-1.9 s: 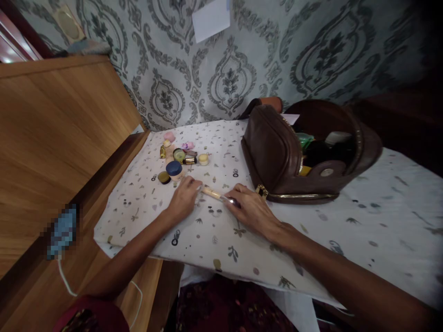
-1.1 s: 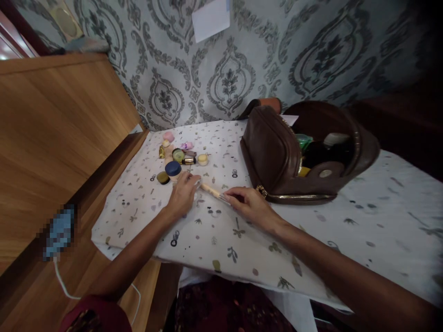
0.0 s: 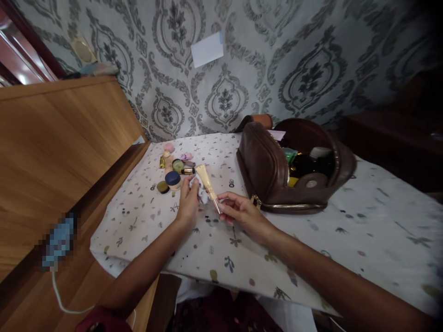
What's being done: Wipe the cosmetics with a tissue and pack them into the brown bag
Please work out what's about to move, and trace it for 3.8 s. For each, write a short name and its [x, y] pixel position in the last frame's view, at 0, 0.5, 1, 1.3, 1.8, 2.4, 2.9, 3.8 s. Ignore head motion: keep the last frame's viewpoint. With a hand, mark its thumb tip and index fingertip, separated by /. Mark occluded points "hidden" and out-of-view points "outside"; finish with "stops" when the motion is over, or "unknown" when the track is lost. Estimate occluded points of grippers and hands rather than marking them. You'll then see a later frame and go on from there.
beige cosmetic tube with metallic cap: [210, 188] [224, 184] [214, 211] [212, 219] [212, 199] [210, 204] [211, 204] [214, 202]
white tissue: [200, 188] [214, 193] [204, 210] [199, 214] [186, 199] [194, 200] [197, 202] [203, 202]
left hand: [196, 178]/[198, 178] [224, 194]/[219, 181] [204, 216]/[209, 207] [208, 213]/[203, 217] [185, 183]/[191, 190] [204, 187]/[198, 185] [206, 188]/[200, 186] [210, 185]/[206, 185]
right hand: [217, 204]/[215, 201] [220, 210]/[221, 211] [215, 216]/[211, 205] [214, 222]/[217, 223] [219, 206]/[222, 209] [216, 214]/[221, 217] [217, 215]/[213, 213] [223, 212]/[218, 208]

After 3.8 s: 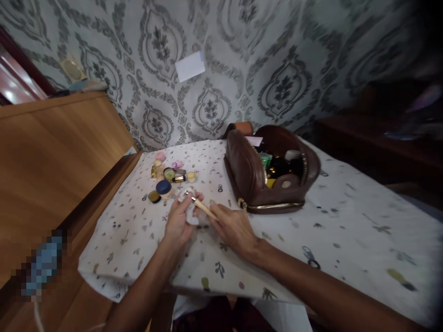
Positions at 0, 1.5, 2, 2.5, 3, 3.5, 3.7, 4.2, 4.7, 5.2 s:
beige cosmetic tube with metallic cap: [203, 207] [296, 130] [280, 132] [268, 144] [259, 154] stops
white tissue: [190, 208] hidden hidden hidden hidden [268, 173] [248, 187] hidden hidden hidden
left hand: [196, 192]/[194, 192] [273, 169]/[284, 153] [276, 166]/[283, 152] [274, 165]/[277, 153] [277, 163]/[277, 152] [273, 169]/[272, 152] [249, 185]/[251, 169] [195, 206]/[196, 205] [188, 208]/[190, 208] [190, 204]/[189, 208]
right hand: [211, 216]/[207, 213] [320, 108]/[327, 123] [301, 109]/[305, 126] unknown

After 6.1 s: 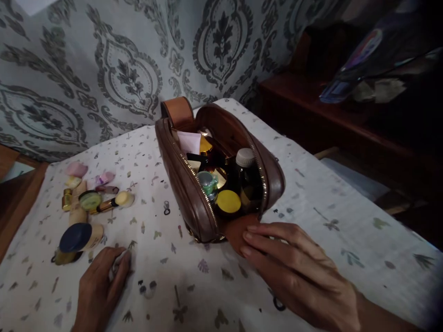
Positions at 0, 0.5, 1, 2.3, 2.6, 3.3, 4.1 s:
white tissue: [119, 261] [118, 260] [115, 270] hidden hidden hidden [92, 245]
pink lip gloss tube: [108, 190] [108, 190] [108, 190] [108, 190] [108, 190] [112, 190] [123, 233]
brown leather bag: [217, 176] [219, 174] [211, 187] stops
left hand: [128, 257]/[126, 255] [125, 255]/[126, 253] [117, 265]/[124, 264] [45, 182]/[46, 179] [83, 177]/[84, 175] [102, 193]/[110, 186] [111, 244]/[120, 217]
right hand: [259, 258]/[238, 253] [259, 253]/[237, 250] [201, 304]/outside [123, 277]/[128, 271] [125, 276]/[129, 270] [135, 270]/[129, 271] [123, 270]/[132, 233]

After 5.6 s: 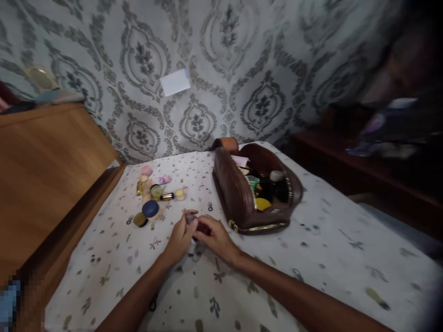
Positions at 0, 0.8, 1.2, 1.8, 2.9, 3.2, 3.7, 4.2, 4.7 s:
white tissue: [189, 222] hidden hidden hidden hidden hidden hidden [174, 238] [171, 242]
pink lip gloss tube: [192, 221] [198, 225] [194, 218] [184, 214] [181, 217] [181, 217] [181, 217] hidden hidden
gold and black cosmetic bottle: [166, 196] [166, 196] [166, 196] [166, 196] [164, 199] [163, 198] [194, 216] [190, 221] [187, 224]
left hand: [195, 219]/[197, 213] [198, 232]/[195, 233] [196, 224]/[193, 226] [185, 217]/[180, 218] [182, 218]/[182, 214] [183, 219]/[181, 214] [175, 211]/[175, 209] [179, 215]/[187, 213] [176, 213]/[175, 227]
right hand: [194, 232]/[196, 233] [197, 226]/[194, 223] [197, 221]/[196, 216] [191, 221]/[187, 218] [161, 201]/[167, 202] [162, 200]/[165, 200] [193, 222]/[196, 220] [193, 224]/[189, 221] [190, 232]/[189, 220]

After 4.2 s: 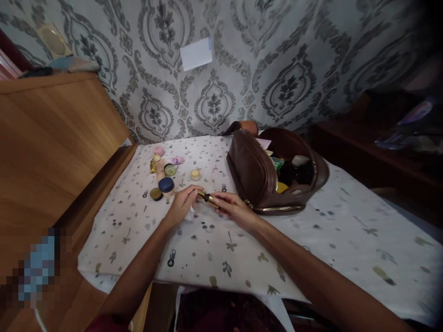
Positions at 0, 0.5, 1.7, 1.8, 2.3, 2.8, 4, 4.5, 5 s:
gold and black cosmetic bottle: [207, 197] [204, 200] [205, 197] [206, 197] [206, 197] [206, 197] [204, 202] [204, 214] [200, 211]
left hand: [198, 190]/[203, 190] [194, 188]/[192, 202] [201, 193]/[201, 185] [200, 192]/[200, 189] [198, 190]/[195, 201] [200, 191]/[196, 200] [193, 190]/[197, 190] [204, 201]/[200, 208] [192, 185]/[199, 200]
right hand: [212, 199]/[206, 197] [208, 206]/[205, 197] [209, 203]/[208, 195] [209, 203]/[208, 195] [209, 204]/[208, 195] [210, 202]/[209, 196] [207, 204]/[205, 203] [202, 219]/[204, 212] unknown

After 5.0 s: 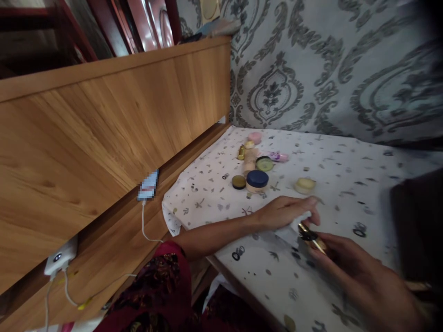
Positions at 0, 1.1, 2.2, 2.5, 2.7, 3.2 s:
white tissue: [291, 231] [335, 247] [316, 231] [306, 236] [302, 232] [306, 234]
gold and black cosmetic bottle: [311, 238] [349, 245] [360, 236] [348, 231] [339, 232] [342, 235]
left hand: [319, 200]/[314, 223] [360, 260]/[358, 240] [349, 240]/[324, 231] [339, 216]/[320, 224] [333, 207]/[309, 223] [332, 214]/[314, 222]

